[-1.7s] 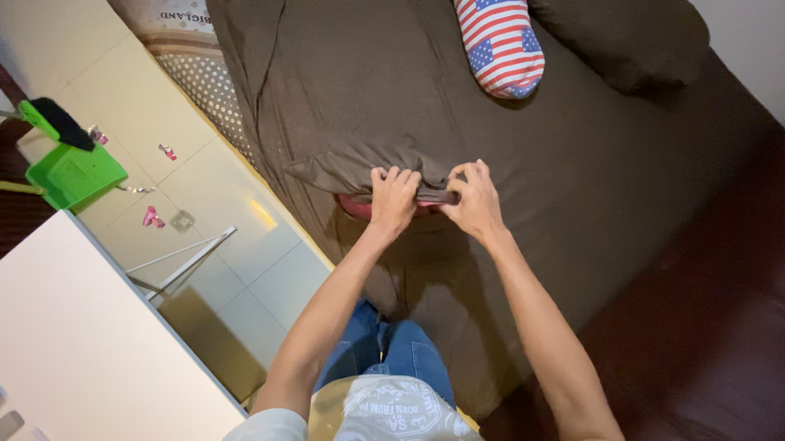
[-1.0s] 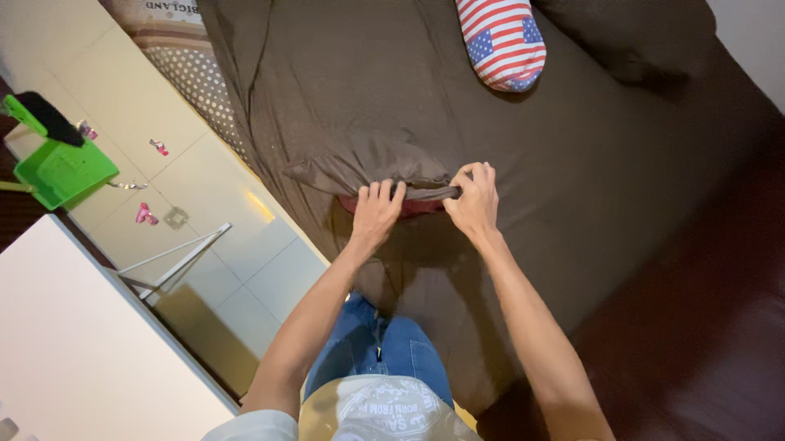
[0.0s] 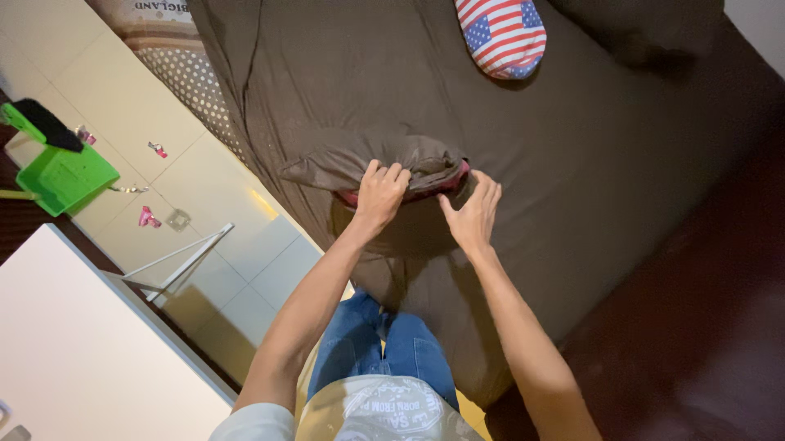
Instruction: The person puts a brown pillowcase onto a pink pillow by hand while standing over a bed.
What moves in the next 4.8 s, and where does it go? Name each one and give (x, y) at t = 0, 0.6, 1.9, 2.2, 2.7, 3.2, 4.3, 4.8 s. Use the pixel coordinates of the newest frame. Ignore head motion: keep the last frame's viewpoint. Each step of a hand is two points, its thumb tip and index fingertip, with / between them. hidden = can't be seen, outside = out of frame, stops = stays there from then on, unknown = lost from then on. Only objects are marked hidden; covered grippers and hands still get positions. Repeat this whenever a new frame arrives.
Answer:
brown pillowcase: (390, 172) (392, 173) (434, 230) (424, 238) (416, 240) (400, 247) (404, 259) (408, 261)
pink pillow: (420, 195) (422, 193) (459, 208) (458, 222) (428, 213) (412, 219) stops
left hand: (399, 182)/(402, 182) (400, 181)/(404, 177) (439, 207)/(440, 202) (427, 197)/(425, 177) (376, 202)/(376, 203) (372, 205)/(372, 196) (404, 205)/(405, 205) (401, 199)/(401, 195)
right hand: (440, 199)/(469, 173) (446, 209)/(446, 203) (467, 172)/(471, 171) (434, 183)/(438, 182) (440, 207)/(439, 191) (414, 234)/(419, 218) (427, 235)/(427, 222) (423, 241)/(421, 220)

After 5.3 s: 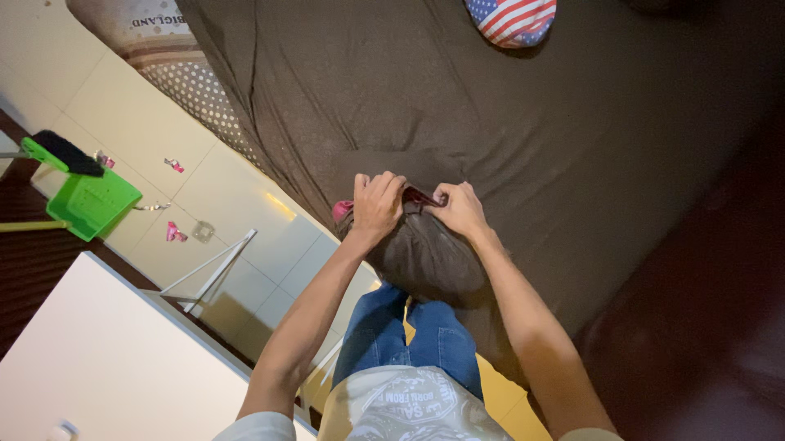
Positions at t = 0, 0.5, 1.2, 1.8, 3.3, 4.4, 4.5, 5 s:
brown pillowcase: (420, 235) (416, 220) (423, 213) (414, 221) (409, 222) (410, 213) (409, 214) (403, 217)
pink pillow: (415, 198) (399, 196) (378, 192) hidden hidden hidden hidden hidden
left hand: (402, 185)/(402, 181) (359, 180)/(361, 176) (377, 205)/(373, 188) (368, 194)/(375, 181) (374, 202)/(376, 183) (374, 210)/(364, 178) (399, 205)/(384, 169) (372, 184)/(377, 168)
right hand: (429, 208)/(440, 203) (463, 190)/(463, 188) (479, 177)/(478, 174) (440, 190)/(441, 167) (411, 168)/(410, 169) (429, 182)/(439, 180) (426, 179)/(434, 178) (423, 210)/(427, 196)

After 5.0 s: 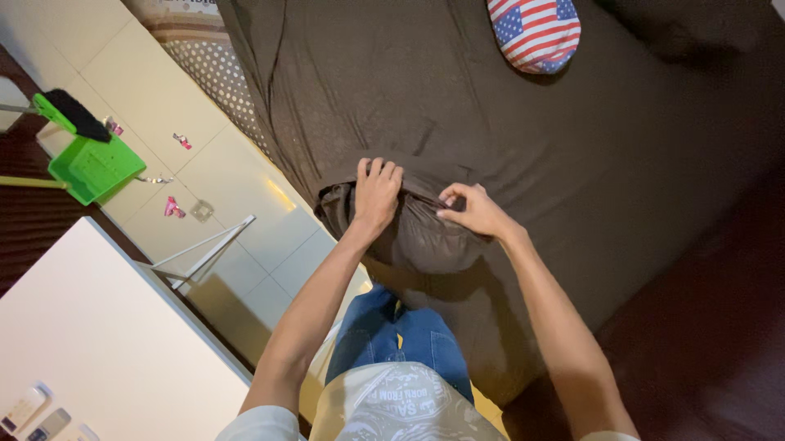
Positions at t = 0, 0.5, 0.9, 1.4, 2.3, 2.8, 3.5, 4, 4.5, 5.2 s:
brown pillowcase: (417, 220) (407, 218) (408, 218) (387, 203) (410, 210) (440, 208) (470, 228) (478, 237) (465, 247) (468, 250)
pink pillow: hidden (419, 202) hidden hidden (408, 182) hidden hidden hidden (424, 202) (423, 209)
left hand: (390, 185)/(397, 170) (374, 183)/(386, 167) (386, 186)/(392, 160) (414, 219)/(422, 195) (381, 187)/(376, 163) (386, 182)/(393, 162) (391, 188)/(392, 173) (402, 188)/(402, 181) (409, 190)/(408, 181) (414, 199)/(410, 194)
right hand: (438, 216)/(443, 203) (433, 220)/(434, 204) (443, 203)/(457, 209) (434, 197)/(441, 192) (459, 187)/(463, 189) (491, 195)/(488, 192) (555, 224)/(551, 217) (561, 230)/(558, 225) (530, 258)/(529, 250) (525, 260)/(531, 250)

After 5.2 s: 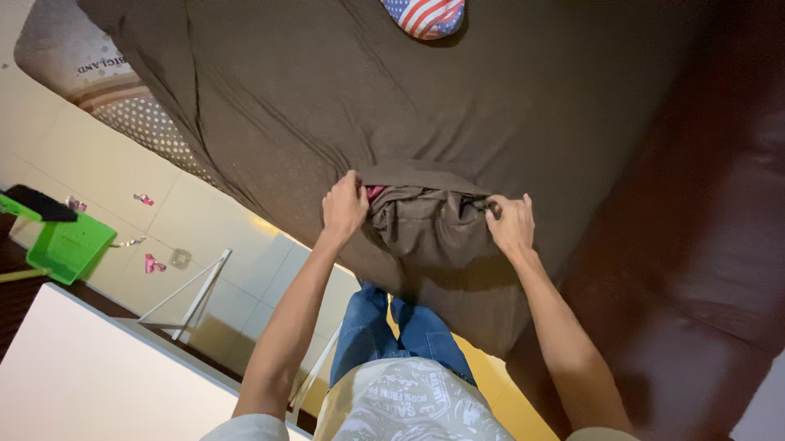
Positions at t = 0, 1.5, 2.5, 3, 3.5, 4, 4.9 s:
brown pillowcase: (429, 218) (433, 219) (439, 215) (425, 227) (425, 227) (426, 238) (418, 241)
pink pillow: (374, 192) hidden hidden hidden (410, 174) (407, 190) (418, 210)
left hand: (361, 185)/(355, 181) (343, 201)/(351, 189) (344, 198)/(347, 182) (354, 199)/(356, 185) (356, 196)/(365, 186) (360, 221)/(365, 201) (371, 201)/(373, 190)
right hand: (489, 211)/(491, 199) (513, 206)/(510, 200) (537, 201)/(537, 197) (458, 234)/(469, 207) (490, 203)/(489, 201) (479, 223)/(483, 209) (444, 229)/(446, 215)

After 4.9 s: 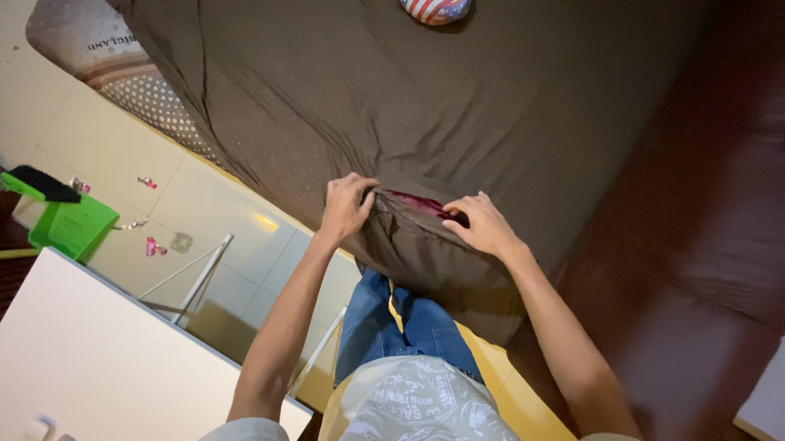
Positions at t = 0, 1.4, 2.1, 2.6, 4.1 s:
brown pillowcase: (420, 235) (411, 235) (408, 232) (413, 224) (431, 264)
pink pillow: (420, 203) hidden (423, 203) (379, 183) hidden
left hand: (372, 194)/(375, 183) (375, 207)/(373, 206) (368, 193)/(367, 191) (368, 194)/(359, 186) (367, 225)/(363, 232)
right hand: (446, 223)/(448, 209) (433, 201)/(436, 196) (422, 218)/(428, 205) (445, 185)/(446, 179) (469, 256)/(475, 251)

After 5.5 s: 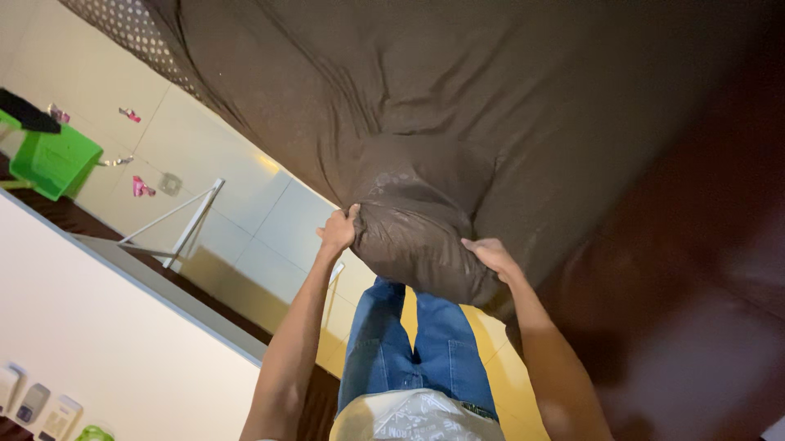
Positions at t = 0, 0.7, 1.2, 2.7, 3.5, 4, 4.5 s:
brown pillowcase: (420, 220) (439, 174) (453, 138) (452, 169) (447, 173) (443, 166) (437, 157)
left hand: (356, 206)/(350, 216) (393, 138)/(388, 132) (374, 116)/(373, 108) (416, 214)/(416, 205) (436, 222)/(431, 211) (441, 208)/(431, 196) (438, 203)/(435, 197)
right hand: (466, 240)/(472, 249) (503, 202)/(501, 183) (533, 156)/(532, 143) (488, 226)/(491, 220) (479, 229)/(486, 226) (489, 239)/(494, 235) (495, 217)/(501, 214)

